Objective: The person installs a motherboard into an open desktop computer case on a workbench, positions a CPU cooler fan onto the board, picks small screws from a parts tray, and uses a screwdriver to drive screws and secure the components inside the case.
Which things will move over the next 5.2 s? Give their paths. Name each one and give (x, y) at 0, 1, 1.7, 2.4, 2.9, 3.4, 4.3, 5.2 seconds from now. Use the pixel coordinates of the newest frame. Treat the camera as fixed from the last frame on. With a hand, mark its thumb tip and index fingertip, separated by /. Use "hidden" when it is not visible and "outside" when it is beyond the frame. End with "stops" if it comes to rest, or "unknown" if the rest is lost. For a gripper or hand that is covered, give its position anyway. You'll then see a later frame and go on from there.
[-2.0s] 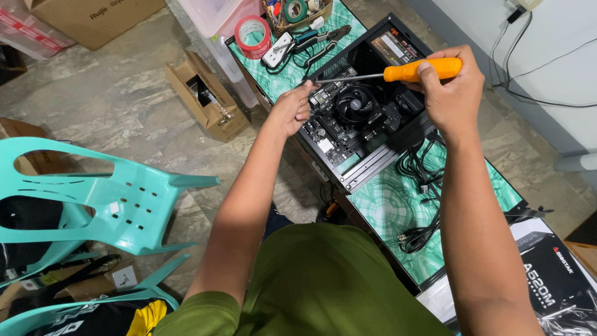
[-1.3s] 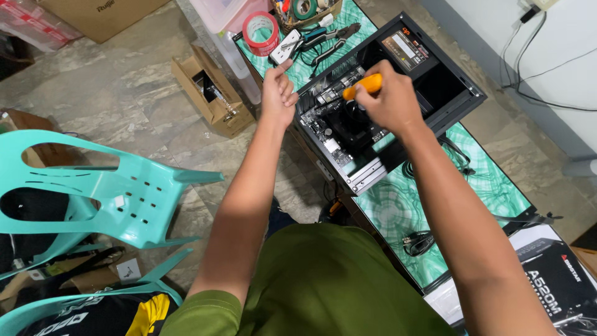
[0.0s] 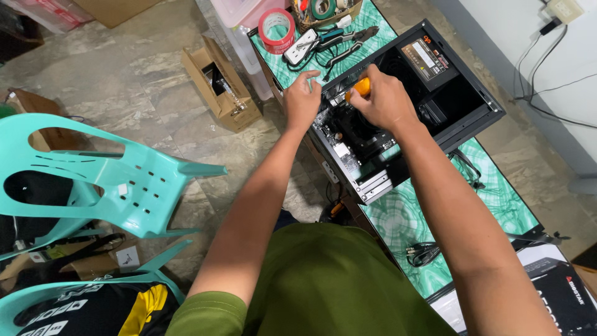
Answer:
orange-handled screwdriver: (356, 91) (335, 86) (335, 90) (335, 85) (337, 81) (337, 86) (399, 69) (387, 94)
left hand: (316, 80)/(318, 73) (342, 99)/(339, 97) (343, 98)/(331, 93) (343, 96)/(332, 88) (339, 96)/(327, 96) (316, 90)/(314, 82) (294, 65)/(307, 62) (296, 72)/(300, 71)
right hand: (350, 94)/(364, 81) (329, 97)/(344, 69) (328, 91)/(352, 78) (338, 85)/(347, 68) (328, 88)/(349, 74) (349, 93)/(339, 73) (416, 79)/(432, 61) (401, 106)/(418, 88)

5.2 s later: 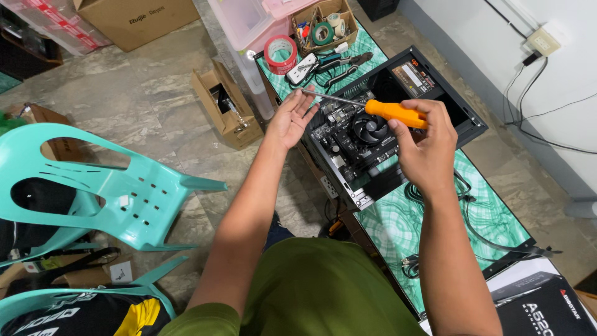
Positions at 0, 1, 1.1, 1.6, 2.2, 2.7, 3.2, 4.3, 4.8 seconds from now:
orange-handled screwdriver: (379, 108) (379, 107) (381, 107) (374, 118) (334, 120) (328, 120) (323, 119) (307, 102) (310, 98)
left hand: (297, 92)/(300, 91) (302, 92)/(307, 89) (299, 93)/(306, 89) (294, 94)/(299, 98) (303, 105)/(298, 105) (304, 104)/(299, 106) (305, 105)/(300, 105) (314, 114)/(306, 109) (319, 113)/(311, 107)
right hand: (392, 119)/(407, 103) (391, 120)/(405, 104) (395, 119)/(410, 103) (383, 125)/(389, 107) (336, 129)/(337, 112) (333, 127)/(330, 112) (327, 129)/(324, 108) (306, 113)/(303, 93) (305, 106)/(306, 92)

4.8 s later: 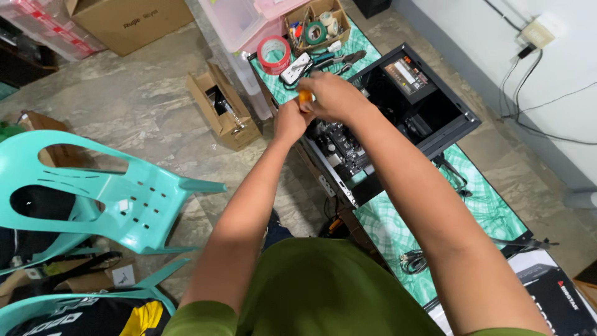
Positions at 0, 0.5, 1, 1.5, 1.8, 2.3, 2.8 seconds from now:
orange-handled screwdriver: (304, 98) (308, 99) (307, 101) (321, 94) (351, 76) (370, 76) (373, 88)
left hand: (315, 112)/(306, 107) (320, 110)/(308, 103) (320, 114)/(306, 106) (275, 111)/(277, 103) (276, 92)/(281, 93) (282, 90)/(290, 89) (293, 94)/(301, 90)
right hand: (299, 106)/(300, 92) (301, 109)/(296, 84) (307, 111)/(309, 94) (316, 98)/(326, 83) (349, 69)/(371, 50) (389, 69)/(410, 59) (393, 83)/(414, 74)

